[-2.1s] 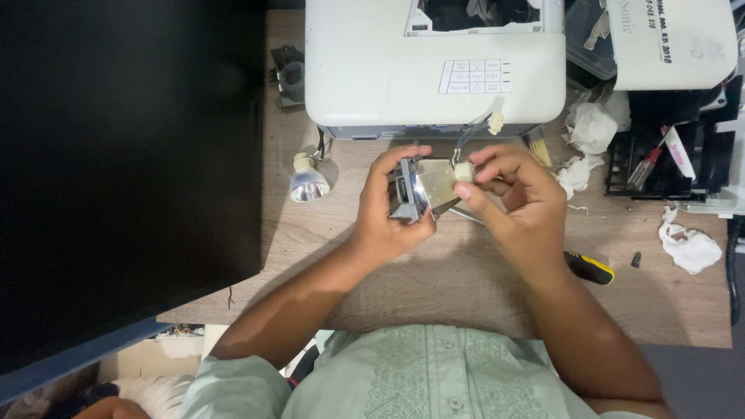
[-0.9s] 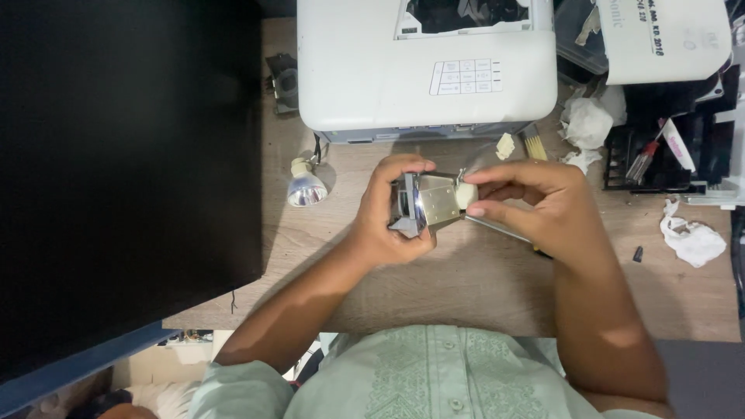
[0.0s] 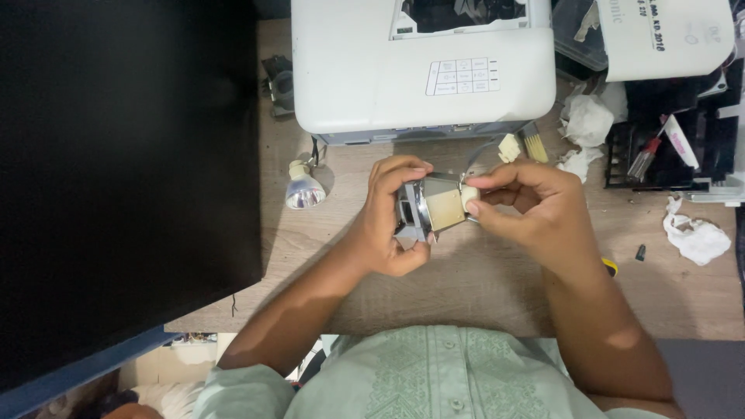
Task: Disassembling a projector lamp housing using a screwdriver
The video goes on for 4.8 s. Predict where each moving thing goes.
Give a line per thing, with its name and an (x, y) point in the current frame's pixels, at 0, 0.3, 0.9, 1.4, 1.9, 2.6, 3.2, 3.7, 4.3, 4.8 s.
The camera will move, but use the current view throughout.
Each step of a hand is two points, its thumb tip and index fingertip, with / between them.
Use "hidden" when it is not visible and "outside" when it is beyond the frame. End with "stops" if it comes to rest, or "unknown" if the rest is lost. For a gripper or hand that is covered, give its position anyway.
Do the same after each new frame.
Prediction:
projector lamp housing assembly: (439, 206) (434, 203) (422, 196) (418, 196) (411, 196) (406, 203) (404, 205) (404, 209) (401, 210) (396, 200)
left hand: (430, 232)/(424, 174) (425, 230)/(422, 169) (433, 234)/(415, 163) (432, 226)/(409, 162) (421, 227)/(407, 164) (393, 237)/(409, 166) (389, 231)/(408, 166) (388, 232)/(411, 168) (386, 238)/(410, 170) (387, 226)/(404, 162)
right hand: (468, 213)/(481, 187) (460, 210)/(472, 184) (452, 199)/(463, 173) (439, 220)/(454, 175) (428, 218)/(443, 174) (413, 231)/(432, 187) (414, 232)/(428, 189) (404, 243)/(420, 191) (402, 243)/(418, 190) (418, 229)/(449, 179)

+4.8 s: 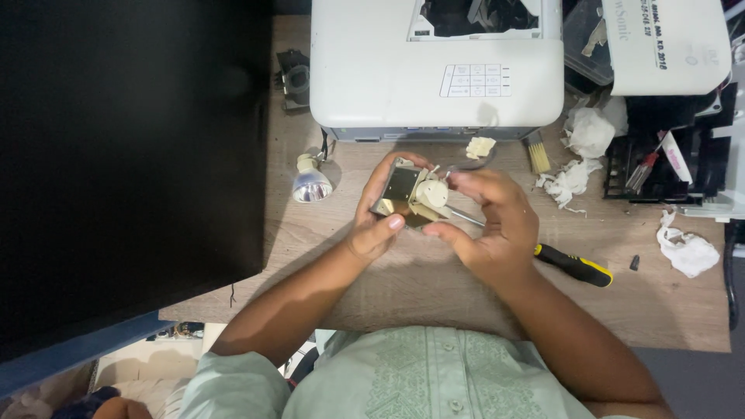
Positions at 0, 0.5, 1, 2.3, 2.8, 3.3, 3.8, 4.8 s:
left hand: (399, 220)/(418, 158) (403, 216)/(414, 153) (408, 221)/(418, 157) (402, 231)/(412, 166) (414, 235)/(414, 167) (405, 220)/(408, 155) (409, 216)/(411, 156) (409, 223)/(410, 165)
right hand: (429, 224)/(464, 176) (433, 213)/(455, 199) (434, 213)/(458, 206) (435, 225)/(459, 210) (437, 225)/(460, 210) (440, 213)/(457, 209) (444, 211)/(454, 206) (446, 211)/(455, 180)

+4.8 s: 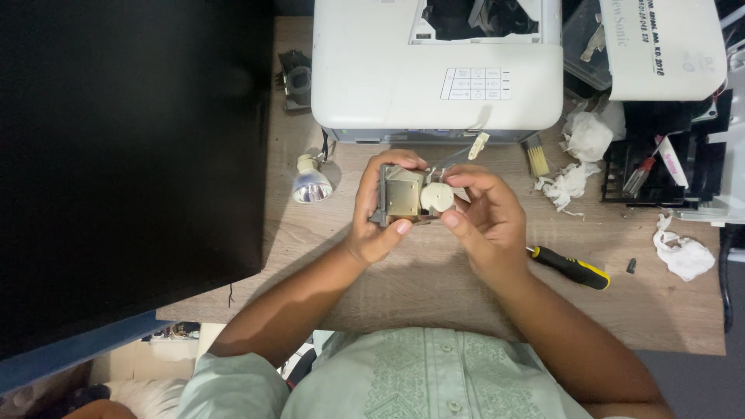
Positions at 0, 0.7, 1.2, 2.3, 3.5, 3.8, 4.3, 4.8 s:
projector lamp housing assembly: (413, 194) (427, 190) (440, 184) (437, 191) (443, 194) (446, 196) (450, 190) (444, 188)
left hand: (410, 223)/(412, 166) (447, 254)/(410, 162) (414, 195)/(410, 137) (407, 208)/(410, 143) (419, 218)/(417, 147) (429, 226)/(425, 150) (439, 223)/(421, 153) (446, 218)/(408, 169)
right hand: (446, 211)/(455, 181) (447, 205)/(469, 174) (458, 199)/(485, 166) (451, 204)/(466, 156) (458, 202)/(467, 167) (460, 200)/(469, 170) (463, 195)/(478, 167) (457, 187)/(481, 166)

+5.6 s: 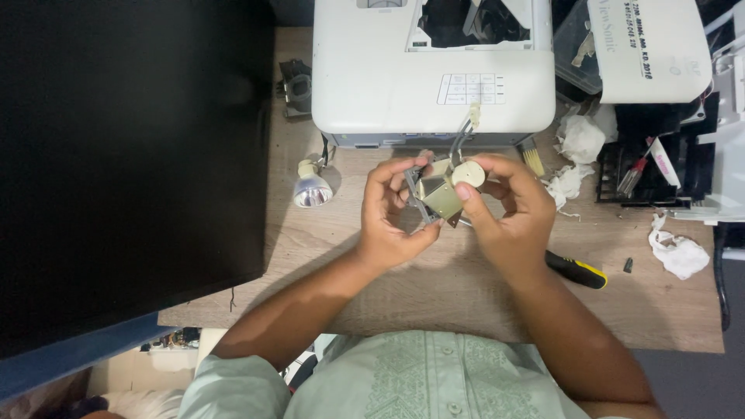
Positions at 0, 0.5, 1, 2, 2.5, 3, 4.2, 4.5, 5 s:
projector lamp housing assembly: (443, 189) (444, 185) (446, 185) (445, 194) (442, 196) (437, 190) (435, 194) (435, 192) (427, 189)
left hand: (448, 222)/(410, 165) (448, 214)/(412, 158) (437, 208)/(397, 168) (440, 212)/(408, 192) (443, 219)/(405, 192) (443, 211)/(399, 182) (434, 230)/(404, 165) (431, 229)/(405, 162) (410, 218)/(409, 156)
right hand: (457, 186)/(476, 162) (458, 182)/(477, 162) (480, 187)/(494, 163) (464, 204)/(480, 173) (465, 209)/(477, 175) (455, 203)/(470, 159) (457, 213)/(477, 164) (455, 204)/(473, 158) (445, 214)/(475, 163)

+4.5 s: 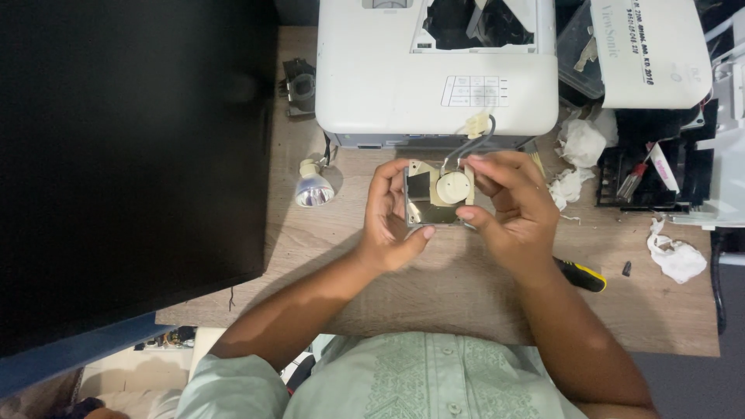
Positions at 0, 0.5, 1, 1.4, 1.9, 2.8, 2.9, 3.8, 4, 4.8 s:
projector lamp housing assembly: (439, 193) (430, 191) (435, 193) (439, 189) (427, 187) (439, 214) (435, 219) (435, 219) (435, 218) (441, 188)
left hand: (434, 231)/(408, 163) (413, 219)/(412, 157) (420, 226)/(434, 151) (418, 210)/(425, 146) (393, 196)/(426, 138) (398, 183)/(449, 181) (398, 183)/(451, 182) (400, 184)/(438, 177) (409, 186)/(436, 174) (415, 207)/(413, 150)
right hand: (458, 206)/(477, 160) (448, 216)/(479, 165) (436, 222)/(480, 173) (444, 212)/(483, 169) (451, 206)/(465, 174) (433, 236)/(444, 182) (429, 241)/(440, 186) (428, 251)/(439, 192) (428, 245)/(436, 187) (452, 203)/(481, 173)

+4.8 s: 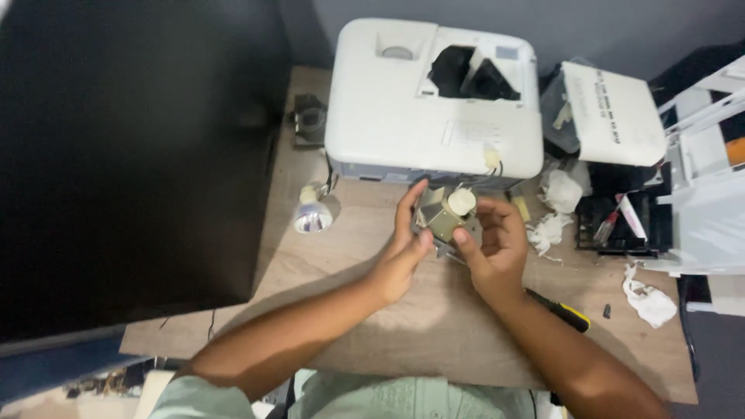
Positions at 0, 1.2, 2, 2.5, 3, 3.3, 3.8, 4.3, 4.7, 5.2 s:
projector lamp housing assembly: (447, 215) (449, 223) (444, 224) (444, 225) (439, 232) (437, 236) (433, 245) (434, 240) (436, 226) (441, 225)
left hand: (428, 227)/(423, 179) (445, 251)/(429, 192) (441, 237)/(434, 192) (443, 241)/(433, 191) (431, 251)/(430, 199) (422, 241)/(435, 200) (430, 264)/(441, 214) (427, 249)/(436, 205) (433, 250)/(433, 196) (442, 252)/(425, 184)
right hand: (455, 231)/(481, 205) (467, 236)/(487, 207) (456, 235)/(471, 211) (455, 239)/(475, 213) (451, 253)/(473, 223) (451, 255)/(470, 229) (441, 267)/(466, 248) (439, 270)/(466, 238) (439, 248)/(470, 212) (452, 238)/(481, 205)

